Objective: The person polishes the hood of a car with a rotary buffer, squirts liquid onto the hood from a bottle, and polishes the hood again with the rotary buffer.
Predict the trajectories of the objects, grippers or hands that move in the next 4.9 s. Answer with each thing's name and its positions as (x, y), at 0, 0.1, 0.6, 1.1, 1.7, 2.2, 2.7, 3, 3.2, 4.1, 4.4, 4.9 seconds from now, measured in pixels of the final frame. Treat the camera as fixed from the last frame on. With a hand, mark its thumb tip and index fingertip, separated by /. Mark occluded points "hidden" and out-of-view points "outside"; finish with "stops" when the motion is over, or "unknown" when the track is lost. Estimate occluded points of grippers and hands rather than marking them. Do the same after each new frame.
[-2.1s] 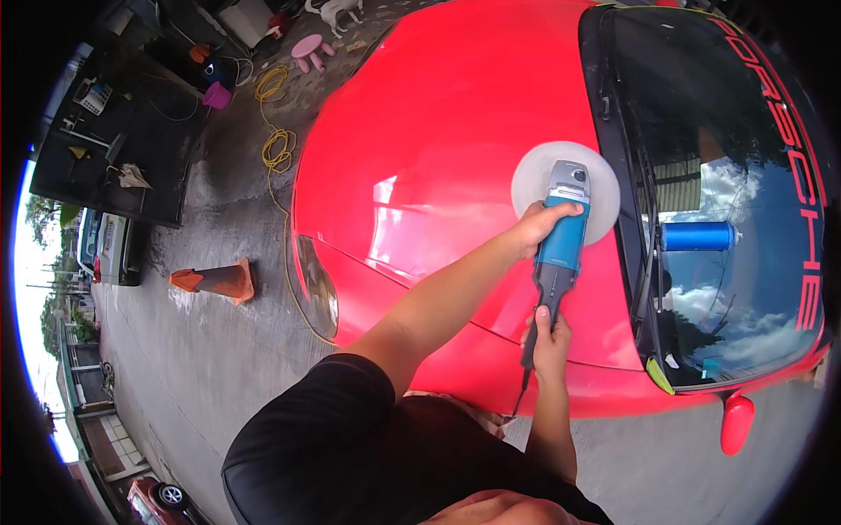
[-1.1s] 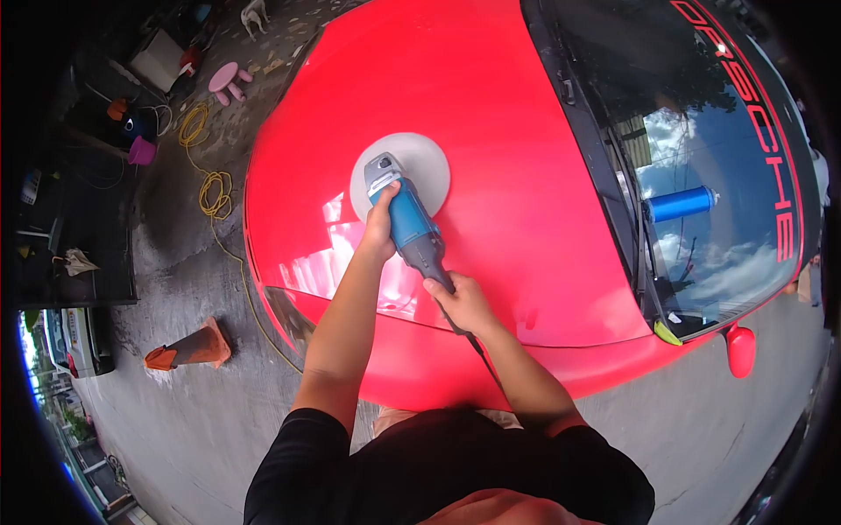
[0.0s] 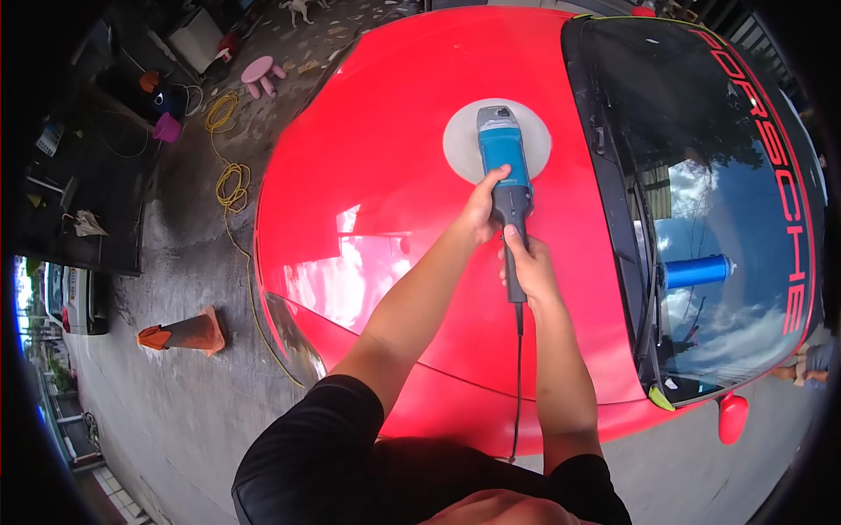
blue rotary buffer with white pad: (505, 168) (492, 166) (402, 180) (458, 158) (565, 148) (410, 150) (424, 142) (555, 120) (547, 121) (397, 158) (511, 159) (543, 183)
left hand: (505, 165)/(523, 184) (492, 161)/(512, 179) (392, 172)/(425, 184) (445, 131)/(466, 141) (582, 131)/(569, 135) (404, 126)/(419, 135) (412, 121)/(435, 131) (554, 114)/(553, 135) (552, 123)/(555, 140) (392, 163)/(404, 168) (496, 164)/(499, 172) (526, 253)/(527, 263)
right hand: (508, 226)/(502, 246) (497, 221)/(492, 244) (411, 224)/(423, 250) (468, 207)/(466, 233) (548, 190)/(553, 207) (412, 218)/(435, 213) (435, 225)/(443, 237) (533, 193)/(537, 209) (538, 197)/(543, 211) (408, 244)/(421, 252) (481, 260)/(485, 271) (512, 295)/(516, 298)

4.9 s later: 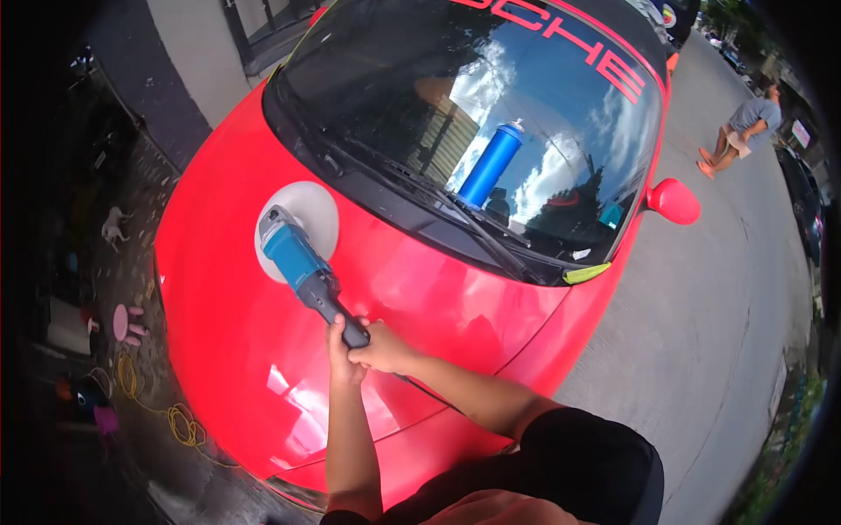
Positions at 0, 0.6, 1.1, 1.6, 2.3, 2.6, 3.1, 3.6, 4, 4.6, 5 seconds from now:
blue rotary buffer with white pad: (298, 261) (222, 359) (227, 355) (270, 286) (266, 278) (259, 295) (316, 266) (329, 270) (301, 301) (335, 281) (320, 293)
left hand: (337, 317)/(352, 317) (261, 373)/(273, 369) (266, 371)/(291, 365) (321, 321)/(341, 323) (320, 303)/(336, 311) (318, 313)/(331, 324) (376, 301)/(380, 307) (393, 315)/(395, 318) (366, 328)/(374, 332) (327, 285)/(297, 304) (311, 280)/(331, 282)
right hand: (354, 355)/(362, 352) (290, 398)/(293, 396) (299, 394)/(301, 389) (344, 360)/(349, 360) (341, 345)/(348, 346) (337, 356)/(343, 358) (384, 349)/(390, 346) (399, 361)/(403, 359) (383, 372)/(386, 368) (415, 371)/(414, 364) (401, 382)/(399, 377)

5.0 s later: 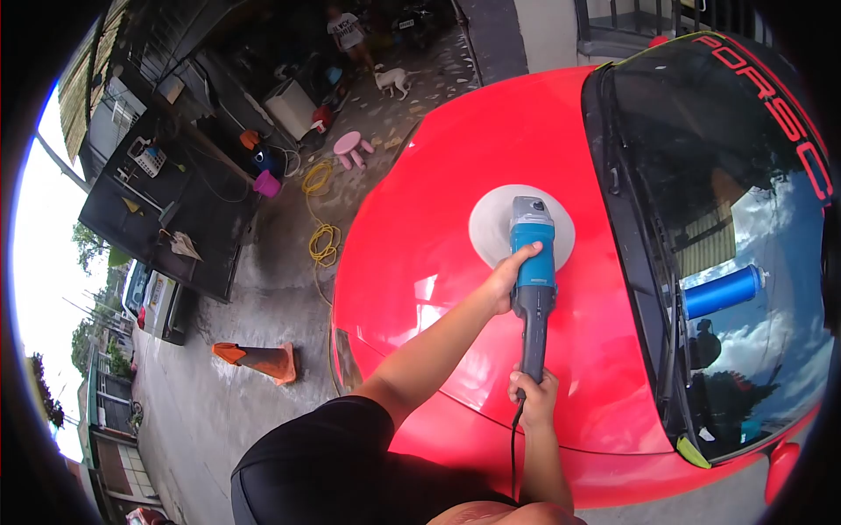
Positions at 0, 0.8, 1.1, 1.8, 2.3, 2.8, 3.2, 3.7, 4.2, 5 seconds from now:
blue rotary buffer with white pad: (534, 257) (571, 259) (569, 269) (574, 272) (559, 287) (548, 290) (548, 290) (553, 291) stops
left hand: (538, 241)/(546, 260) (575, 244)/(578, 261) (572, 250)/(574, 268) (576, 254)/(574, 270) (571, 272)/(567, 280) (563, 274)/(554, 275) (561, 276)/(556, 288) (571, 281)/(561, 276) stops
right hand: (514, 374)/(516, 369) (534, 381)/(537, 363) (532, 390)/(535, 373) (529, 394)/(530, 376) (503, 405)/(510, 387) (498, 408)/(504, 393) (496, 415)/(502, 404) (498, 411)/(505, 407) (491, 412)/(500, 412) (493, 413)/(499, 412)

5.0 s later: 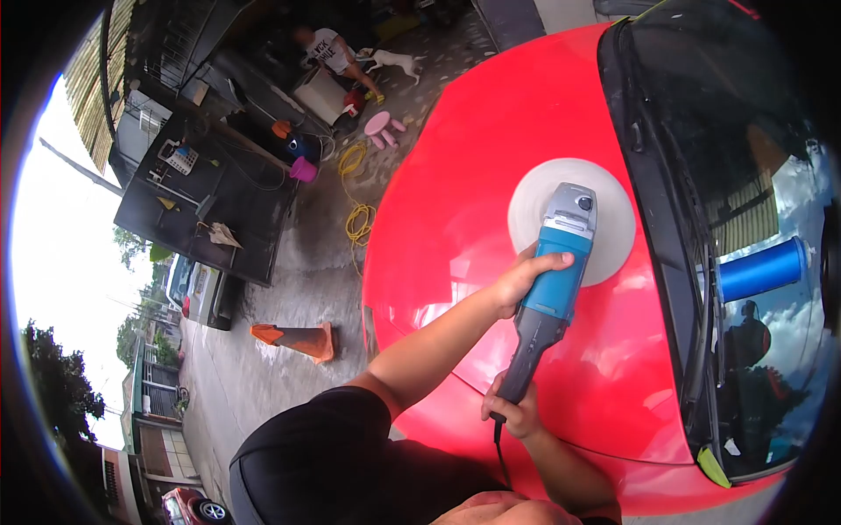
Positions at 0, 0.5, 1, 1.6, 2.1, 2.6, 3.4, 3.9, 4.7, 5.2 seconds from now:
blue rotary buffer with white pad: (557, 269) (552, 301) (568, 306) (559, 296) (549, 305) (546, 304) (570, 368) (570, 265) (571, 443) (563, 323)
left hand: (569, 255)/(566, 249) (564, 297)/(566, 293) (581, 305)/(580, 290) (570, 297)/(565, 267) (555, 299)/(566, 278) (565, 276)/(567, 284) (601, 348)/(602, 334) (585, 234)/(593, 250) (598, 434)/(606, 410) (582, 295)/(597, 303)
right hand: (485, 398)/(493, 398) (462, 435)/(469, 421) (462, 429)/(472, 416) (464, 429)/(473, 412) (460, 438)/(467, 421) (485, 442)/(490, 421) (482, 497)/(491, 476) (504, 417)/(510, 399) outside/(484, 523) (507, 441)/(513, 435)

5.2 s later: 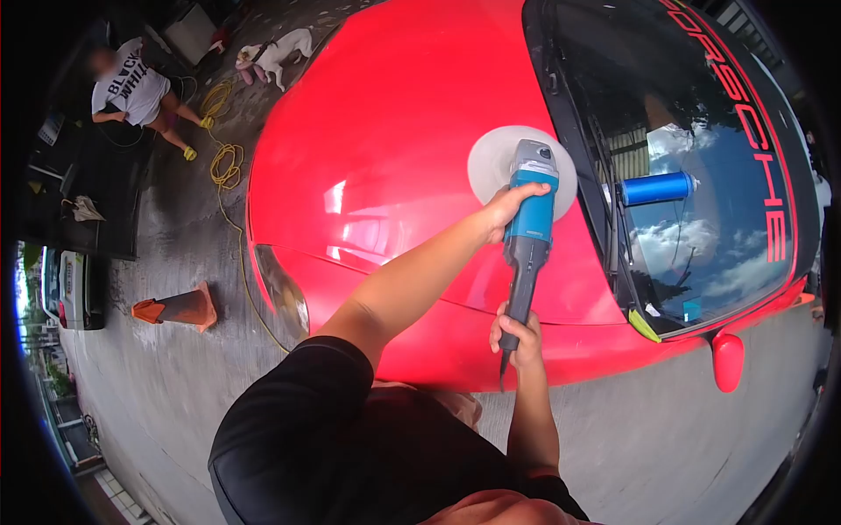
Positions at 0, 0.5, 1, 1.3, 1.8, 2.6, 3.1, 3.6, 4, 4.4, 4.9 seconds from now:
blue rotary buffer with white pad: (530, 210) (426, 146) (327, 153) (356, 131) (499, 96) (375, 82) (397, 87) (503, 92) (484, 96) (391, 116) (396, 128)
left hand: (547, 187)/(543, 198) (428, 122)/(441, 135) (317, 136)/(338, 143) (348, 111)/(367, 120) (508, 75)/(509, 90) (371, 62)/(384, 72) (391, 66)/(403, 76) (511, 70)/(509, 84) (490, 75)/(491, 89) (388, 93)/(398, 106) (392, 106)/(407, 121)
right hand: (504, 317)/(500, 314) (427, 238)/(429, 239) (344, 214)/(352, 219) (373, 196)/(379, 200) (490, 169)/(485, 173) (381, 127)/(388, 137) (401, 138)/(408, 148) (499, 158)/(493, 164) (480, 167)/(475, 174) (400, 186)/(405, 193) (412, 202)/(416, 207)

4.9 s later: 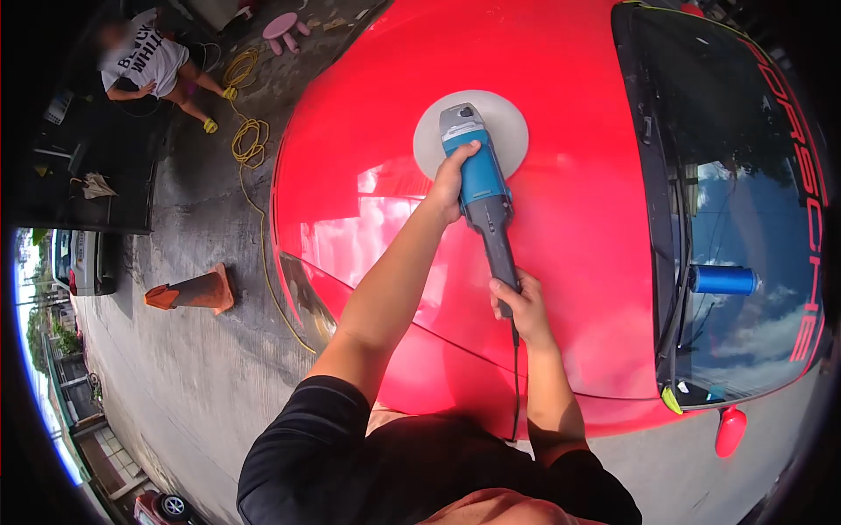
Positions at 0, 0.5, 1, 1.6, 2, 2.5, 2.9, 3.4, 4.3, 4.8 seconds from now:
blue rotary buffer with white pad: (478, 172) (622, 198) (562, 192) (427, 191) (471, 166) (630, 160) (641, 190) (648, 303) (464, 303) (266, 380)
left hand: (475, 140)/(486, 155) (642, 176)/(619, 178) (578, 165)/(563, 172) (421, 157)/(432, 169) (469, 125)/(470, 138) (644, 134)/(621, 138) (653, 166)/(627, 168) (669, 284)/(646, 279) (462, 293)/(467, 265) (251, 394)/(273, 354)
right hand: (492, 281)/(493, 282) (603, 303)/(589, 296) (556, 302)/(542, 297) (452, 289)/(450, 298) (494, 260)/(486, 271) (620, 257)/(599, 252) (626, 295)/(602, 290) (615, 405)/(594, 394) (476, 396)/(489, 379) (447, 396)/(442, 374)

